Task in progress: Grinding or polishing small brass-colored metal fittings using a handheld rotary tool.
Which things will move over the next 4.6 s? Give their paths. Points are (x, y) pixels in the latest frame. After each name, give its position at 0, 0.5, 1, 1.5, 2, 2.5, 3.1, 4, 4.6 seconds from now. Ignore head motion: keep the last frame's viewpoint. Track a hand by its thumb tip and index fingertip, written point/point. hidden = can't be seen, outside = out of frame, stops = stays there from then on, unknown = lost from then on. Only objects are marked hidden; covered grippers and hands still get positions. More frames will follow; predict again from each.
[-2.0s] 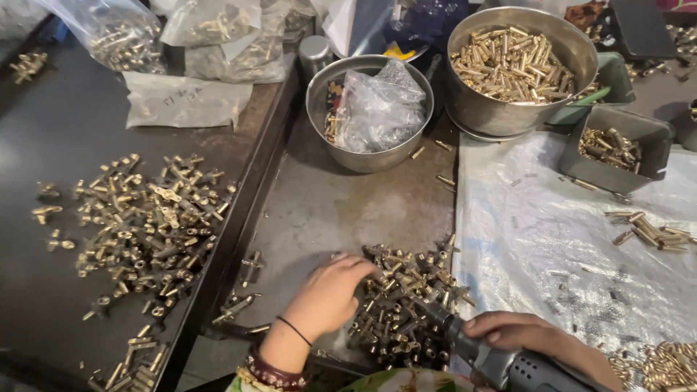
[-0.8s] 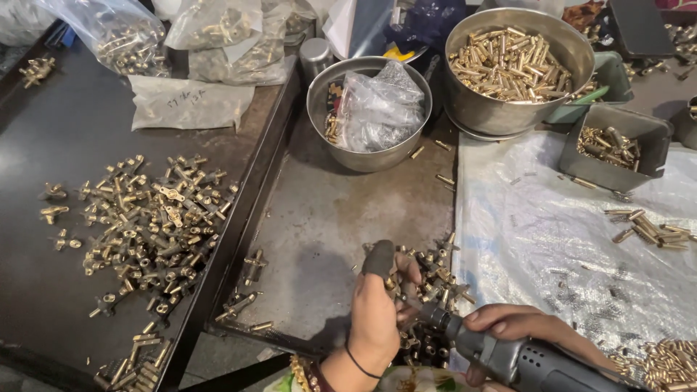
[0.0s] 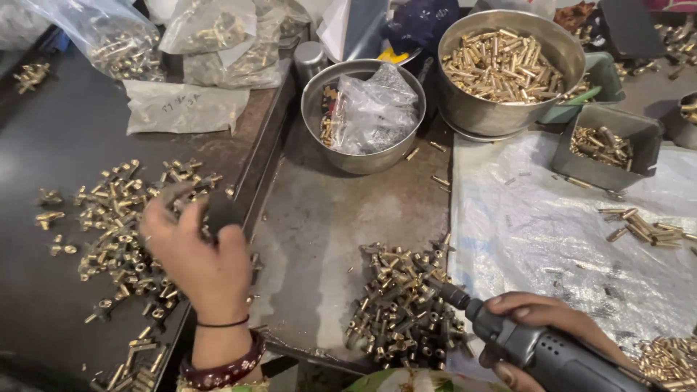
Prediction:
gray handheld rotary tool: (542, 351) (526, 353) (517, 349) (536, 352) (543, 342) (520, 347) (526, 336) (542, 313) (529, 300)
brass flanged fitting: hidden (356, 258) (391, 292) (392, 293) (395, 304) hidden hidden hidden hidden
brass flanged fitting: hidden hidden hidden hidden hidden hidden (353, 262) (391, 304) (396, 311)
left hand: (243, 230)/(245, 204) (341, 273)/(369, 245) (395, 263)/(406, 287) (385, 257)/(416, 283) (391, 268)/(417, 283) (305, 252)/(304, 216) (356, 248)/(365, 238) (383, 267)/(413, 285) (389, 294)/(411, 289)
right hand: (496, 356)/(511, 313) (503, 364)/(498, 325) (475, 356)/(485, 313) (496, 371)/(504, 316) (510, 363)/(509, 307) (482, 365)/(489, 315) (489, 358)/(499, 313) (516, 333)/(501, 290) (516, 300)/(488, 279)

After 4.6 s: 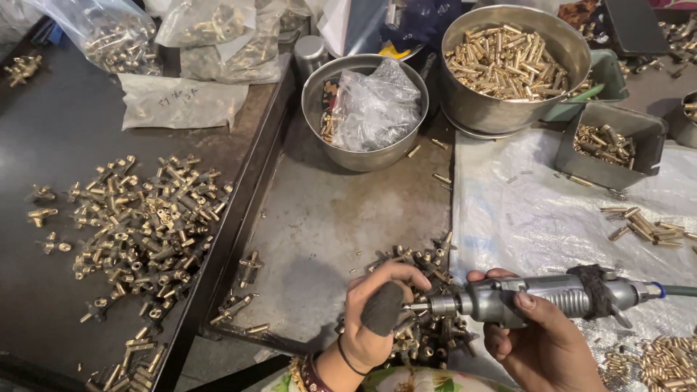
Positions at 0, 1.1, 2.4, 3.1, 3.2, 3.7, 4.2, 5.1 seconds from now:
gray handheld rotary tool: (534, 298) (546, 323) (498, 378) (506, 374) (506, 374) (512, 379) (550, 339) (515, 359)
left hand: (394, 292)/(416, 286) (397, 277)/(419, 282) (408, 276)/(429, 291) (400, 261)/(434, 296) (402, 262)/(436, 295) (402, 282)/(428, 287) (395, 285)/(416, 281) (339, 258)/(336, 238)
right hand: (521, 298)/(492, 277) (520, 341)/(496, 292) (512, 389)/(506, 384) (528, 385)/(516, 375) (524, 385)/(515, 376) (536, 382)/(512, 370) (527, 369)/(523, 306) (498, 375)/(484, 326)

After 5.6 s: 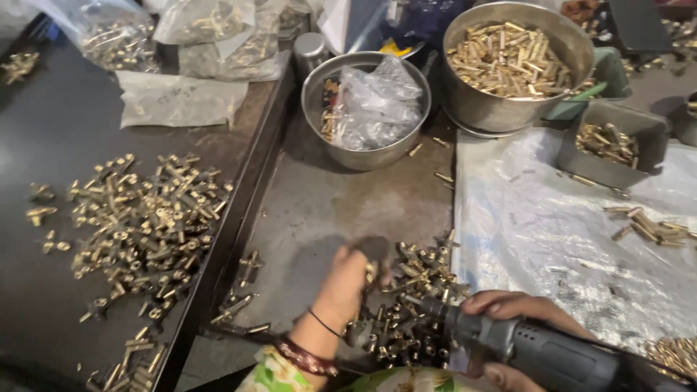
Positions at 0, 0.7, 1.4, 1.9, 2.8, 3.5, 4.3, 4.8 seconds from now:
gray handheld rotary tool: (523, 344) (534, 357) (548, 320) (505, 361) (530, 349) (516, 374) (512, 383) (534, 374)
brass flanged fitting: (371, 271) (398, 289) (405, 304) hidden hidden hidden hidden hidden
left hand: (375, 249)/(386, 251) (395, 255)/(420, 283) (399, 280)/(414, 278) (349, 272)/(350, 250) (394, 256)/(413, 290) (398, 266)/(420, 286) (409, 271)/(429, 290) (407, 271)/(427, 290)
right hand: (484, 365)/(491, 317) (495, 373)/(506, 321) (525, 332)/(504, 286) (481, 380)/(473, 331) (493, 371)/(500, 318) (531, 378)/(496, 352) (528, 390)/(496, 373) (556, 377)/(517, 352)

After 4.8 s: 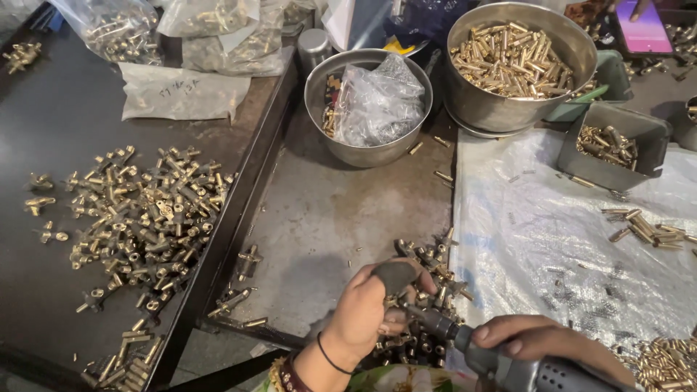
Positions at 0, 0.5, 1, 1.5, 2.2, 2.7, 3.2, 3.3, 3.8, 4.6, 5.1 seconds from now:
gray handheld rotary tool: (528, 370) (547, 362) (552, 328) (549, 331) (531, 340) (521, 350) (524, 339) (524, 341) (528, 347) (539, 338) (483, 381)
brass flanged fitting: hidden hidden hidden hidden hidden hidden (374, 292) (378, 288) (393, 290) (400, 302) (240, 170)
left hand: (403, 268)/(423, 287) (401, 269)/(426, 289) (395, 275)/(422, 278) (389, 281)/(410, 274) (267, 236)/(262, 201) (379, 263)/(407, 246) (382, 259)/(389, 271) (384, 246)/(394, 271) (397, 259)/(414, 284) (391, 263)/(412, 277) (448, 253)/(438, 232)
right hand: (550, 372)/(512, 348) (583, 353)/(522, 333) (532, 354)/(517, 298) (530, 352)/(517, 295) (498, 361)/(504, 305) (485, 373)/(491, 320) (487, 357)/(495, 308) (488, 360)/(496, 309) (487, 364)/(498, 315) (507, 366)/(502, 309) (493, 386)/(469, 381)

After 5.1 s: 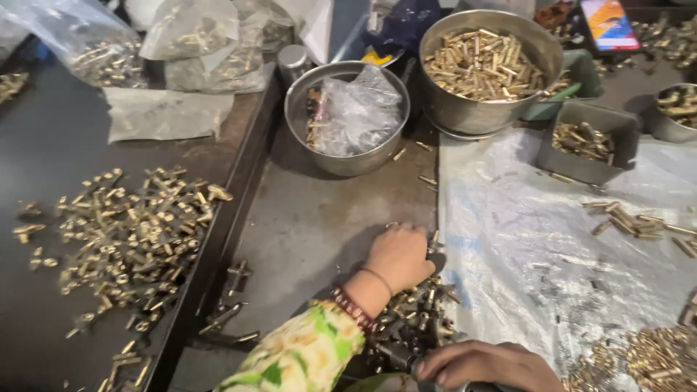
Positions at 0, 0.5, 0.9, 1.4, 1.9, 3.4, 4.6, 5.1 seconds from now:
gray handheld rotary tool: (463, 385) (506, 349) (505, 343) (501, 329) (448, 360) (460, 334) stops
brass flanged fitting: hidden (378, 275) (383, 289) (381, 282) (382, 285) (432, 294) (430, 284) (437, 277)
left hand: (427, 258)/(416, 238) (385, 247)/(391, 251) (383, 253)/(400, 284) (374, 254)/(391, 263) (379, 261)/(397, 257) (443, 270)/(456, 281) (440, 254)/(457, 268) (444, 245)/(462, 261)
right hand: (470, 389)/(449, 386) (465, 366)/(475, 320) (469, 358)/(479, 312) (469, 354)/(476, 306) (452, 358)/(421, 322) (646, 155)/(624, 150) (653, 333)/(655, 324) (647, 336)/(645, 316)

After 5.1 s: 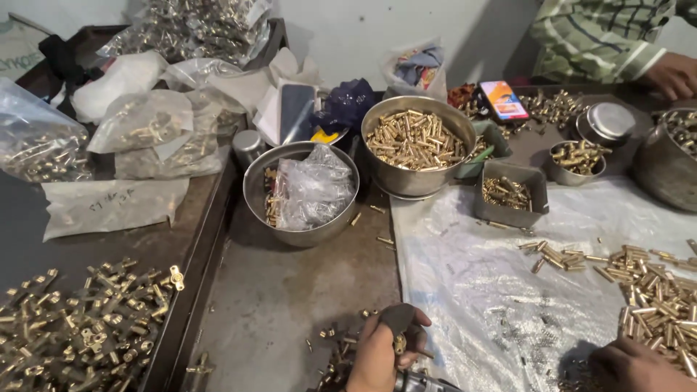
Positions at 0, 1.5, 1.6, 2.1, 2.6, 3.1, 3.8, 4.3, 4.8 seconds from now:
gray handheld rotary tool: (425, 384) (425, 384) (425, 384) (425, 384) (431, 379) (438, 374) outside outside outside
brass flanged fitting: (400, 344) (418, 353) (417, 352) (421, 361) hidden hidden (384, 357) (375, 363) (384, 371)
left hand: (402, 310)/(421, 323) (409, 325)/(430, 316) (409, 326)/(429, 316) (432, 340)/(449, 351) outside outside/(454, 352) (397, 320)/(419, 343) (366, 317)/(400, 351) (383, 336)/(407, 351)
right hand: (599, 373)/(593, 352) (444, 365)/(442, 354) (440, 366)/(439, 354) (530, 348)/(527, 336) (630, 384)/(630, 382) (591, 358)/(585, 353) outside/(530, 358) outside/(497, 386) outside

